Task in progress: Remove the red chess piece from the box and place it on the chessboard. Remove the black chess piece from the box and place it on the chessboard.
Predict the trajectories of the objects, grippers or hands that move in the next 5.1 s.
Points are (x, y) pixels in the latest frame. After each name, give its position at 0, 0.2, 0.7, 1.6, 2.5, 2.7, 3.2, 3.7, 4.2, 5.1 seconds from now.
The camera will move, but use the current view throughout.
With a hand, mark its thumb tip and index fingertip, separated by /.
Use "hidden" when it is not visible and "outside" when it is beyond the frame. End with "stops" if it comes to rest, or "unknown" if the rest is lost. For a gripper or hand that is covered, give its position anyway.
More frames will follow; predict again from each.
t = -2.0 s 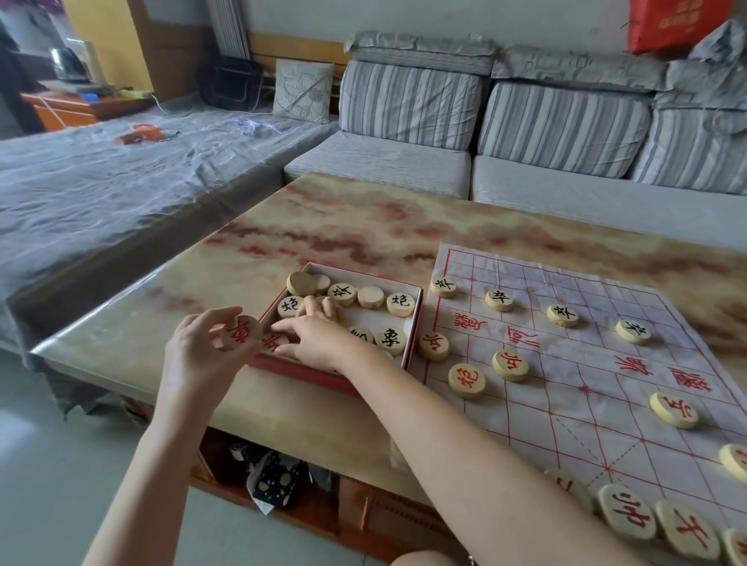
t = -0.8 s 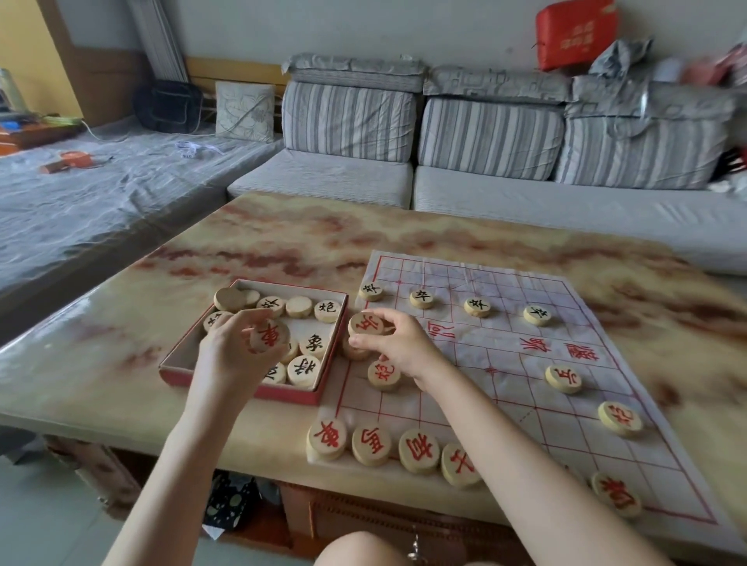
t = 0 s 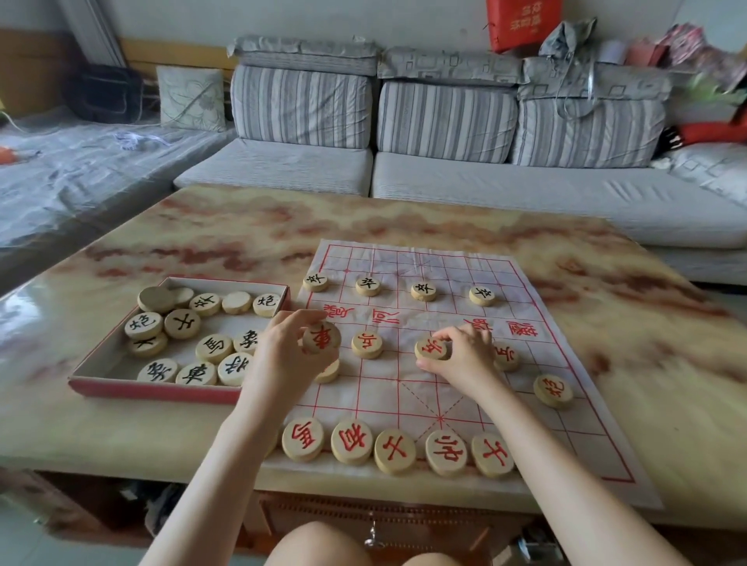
red chariot chess piece: (321, 338) (331, 342) (411, 351) (616, 457) (630, 465) (634, 467) (634, 467) (634, 467) hidden hidden
black horse chess piece: (214, 347) (214, 347) (214, 347) (214, 347) (214, 347) (214, 347) (214, 347) (214, 347) (208, 342) (323, 249)
black elephant chess piece: (249, 341) (249, 341) (249, 341) (249, 341) (249, 341) (249, 341) (249, 341) (249, 341) (246, 339) (370, 263)
left hand: (336, 350)/(327, 313) (348, 354)/(338, 315) (433, 366)/(425, 324) (661, 484)/(644, 431) (414, 370)/(413, 344) (306, 357)/(307, 336) (155, 365)/(161, 343) (193, 353)/(193, 328) (220, 350)/(214, 321) (336, 261)/(326, 236)
right hand: (415, 357)/(432, 335) (417, 354)/(437, 324) (508, 361)/(508, 342) (673, 444)/(658, 422) (550, 393)/(547, 371) (466, 369)/(463, 346) (283, 347)/(283, 326) (246, 336)/(243, 316) (243, 336)/(237, 320) (356, 275)/(367, 256)

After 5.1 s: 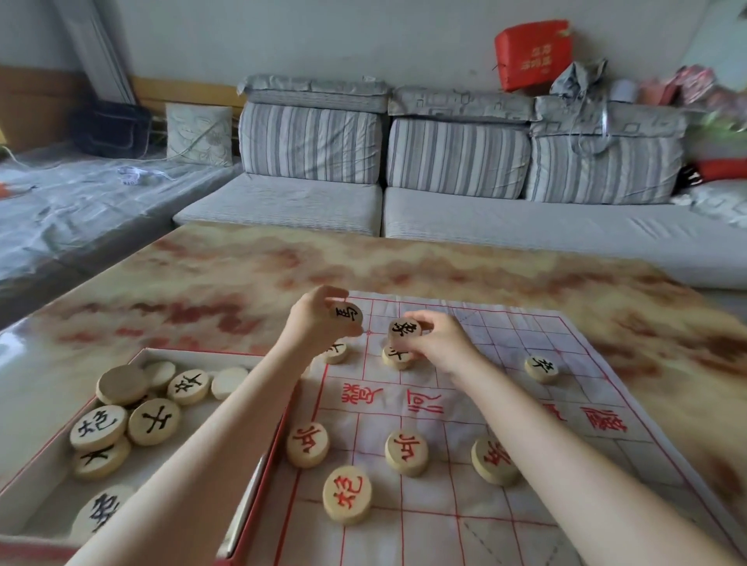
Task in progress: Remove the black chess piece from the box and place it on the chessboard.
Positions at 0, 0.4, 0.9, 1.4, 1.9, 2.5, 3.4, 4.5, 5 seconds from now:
black horse chess piece: (345, 314) (364, 290) (372, 294) stops
black elephant chess piece: (404, 329) (401, 291) (398, 299) stops
black cannon chess piece: (270, 385) (270, 385) (270, 385) (270, 385) (270, 383) (270, 394) (304, 353) (371, 329) (371, 329)
black advisor chess piece: (230, 383) (230, 383) (230, 383) (231, 382) (232, 381) (225, 380) (244, 355) (342, 313) (427, 290)
left hand: (361, 328)/(347, 294) (375, 302)/(362, 281) (386, 298)/(368, 285) (321, 297)/(324, 288) (238, 391)/(245, 367) (217, 374)/(228, 354) (259, 369)/(244, 336) (354, 326)/(340, 302) (437, 293)/(423, 275)
right hand: (386, 345)/(397, 317) (391, 299)/(401, 285) (383, 300)/(403, 288) (345, 314)/(346, 299) (258, 384)/(265, 358) (261, 396)/(270, 364) (279, 358)/(306, 329) (393, 312)/(404, 299) (468, 308)/(461, 297)

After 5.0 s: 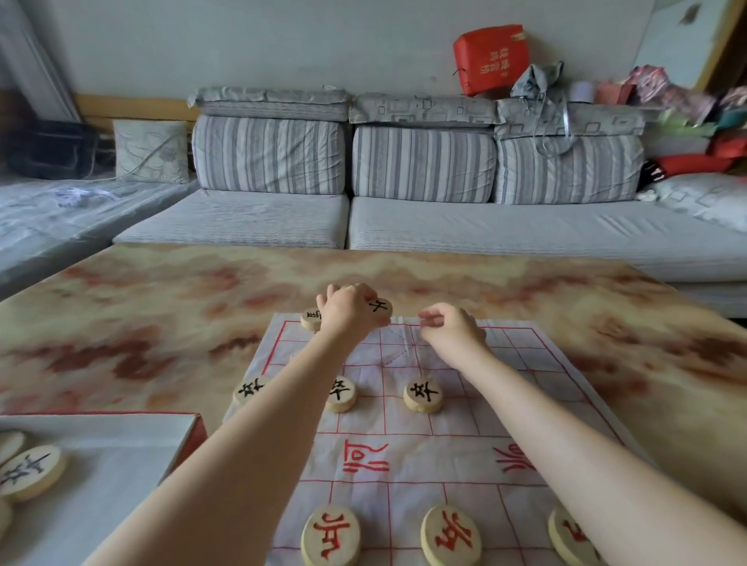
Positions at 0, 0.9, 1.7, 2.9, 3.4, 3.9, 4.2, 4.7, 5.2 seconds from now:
black chariot chess piece: outside outside outside (183, 420) (322, 333) (328, 323) (297, 318) (282, 311) (278, 317)
black general chess piece: outside outside outside (282, 423) (416, 331) (413, 321) stops
left hand: (389, 310)/(374, 290) (338, 316)/(332, 306) outside/(22, 555) (208, 460)/(199, 390) (343, 350)/(327, 318) (347, 338)/(330, 311) (317, 333)/(299, 307) (298, 323)/(279, 299) (291, 319)/(267, 297)
right hand: (424, 327)/(417, 313) (378, 349)/(369, 332) outside/(47, 563) (246, 469)/(273, 395) (395, 340)/(420, 322) (395, 325)/(422, 319) (393, 324)/(423, 304) (351, 316)/(347, 302) (346, 324)/(337, 309)

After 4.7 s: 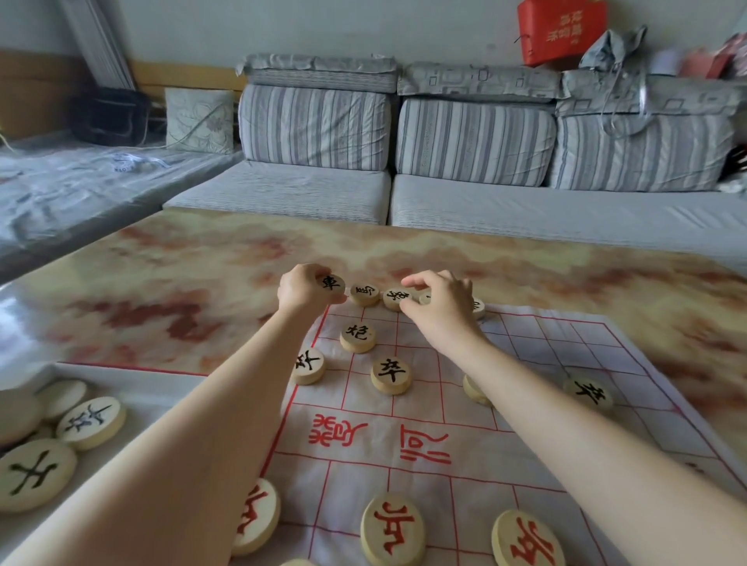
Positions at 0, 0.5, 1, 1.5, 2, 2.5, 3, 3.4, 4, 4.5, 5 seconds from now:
black cannon chess piece: outside outside outside outside outside outside (208, 397) (368, 358) (496, 312) stops
black elephant chess piece: outside outside outside outside outside (48, 532) (324, 431) (468, 379) (577, 329) (594, 313) (538, 308)
left hand: (347, 297)/(327, 271) (341, 293)/(316, 268) (183, 345)/(196, 318) outside outside outside (231, 422)/(222, 348) (390, 378)/(380, 329) (511, 335)/(492, 296) (519, 326)/(500, 292) (514, 329)/(494, 294)
right hand: (407, 294)/(402, 279) (403, 302)/(393, 285) (261, 375)/(262, 351) outside outside outside/(57, 492) (288, 468)/(320, 394) (430, 390)/(455, 351) (555, 352)/(566, 320) (573, 330)/(585, 308) (520, 315)/(533, 298)

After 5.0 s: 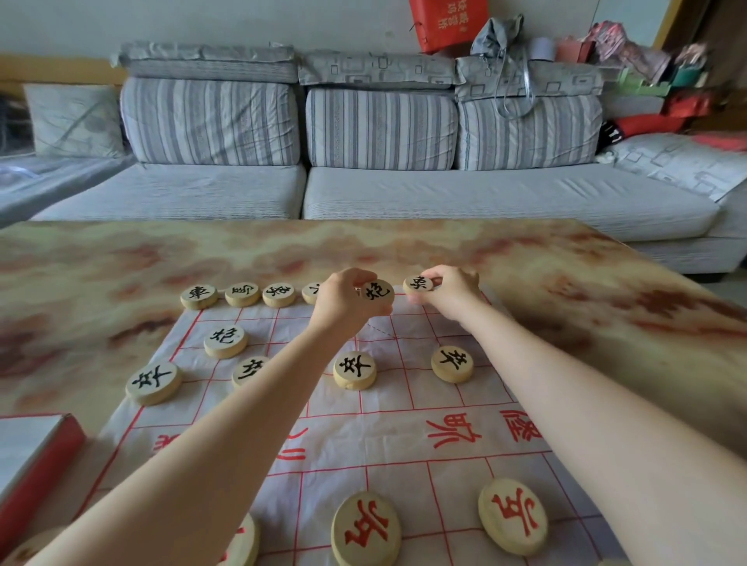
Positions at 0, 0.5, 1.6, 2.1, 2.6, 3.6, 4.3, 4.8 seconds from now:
black cannon chess piece: (376, 293) (402, 298) (478, 330) stops
black chariot chess piece: outside outside outside outside outside outside outside (237, 367)
black advisor chess piece: outside outside outside outside outside outside (134, 421) (350, 349)
left hand: (392, 308)/(374, 277) (419, 313)/(399, 283) (336, 321)/(327, 297) outside outside outside outside (281, 370)/(263, 324)
right hand: (404, 295)/(418, 276) (466, 281)/(462, 273) (486, 317)/(479, 293) (177, 450)/(178, 413) outside outside (78, 474)/(135, 367) (326, 371)/(343, 316)

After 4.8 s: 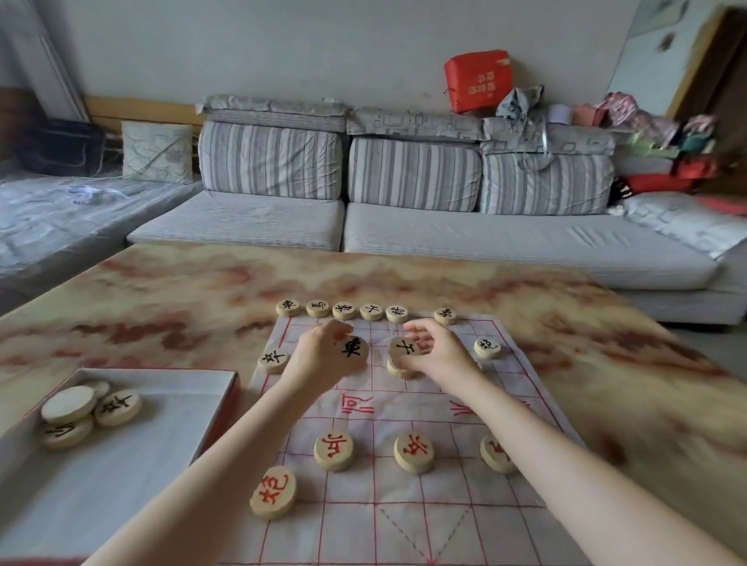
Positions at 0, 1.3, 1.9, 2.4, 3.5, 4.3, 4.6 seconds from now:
black chariot chess piece: (351, 348) (420, 334) (489, 313) (490, 314) (484, 316) stops
black advisor chess piece: (405, 348) (422, 314) stops
red horse chess piece: (69, 404) (69, 404) (69, 404) (69, 404) (69, 404) (77, 397) (60, 419)
left hand: (365, 356)/(351, 328) (429, 344)/(421, 323) (496, 322)/(485, 303) (502, 320)/(485, 302) (173, 383)/(184, 359) (84, 396)/(84, 377) (65, 412)/(80, 391)
right hand: (391, 360)/(400, 328) (514, 336)/(514, 330) (531, 345)/(525, 339) (531, 343)/(524, 337) (295, 376)/(295, 358) (156, 415)/(148, 392) (114, 426)/(109, 391)

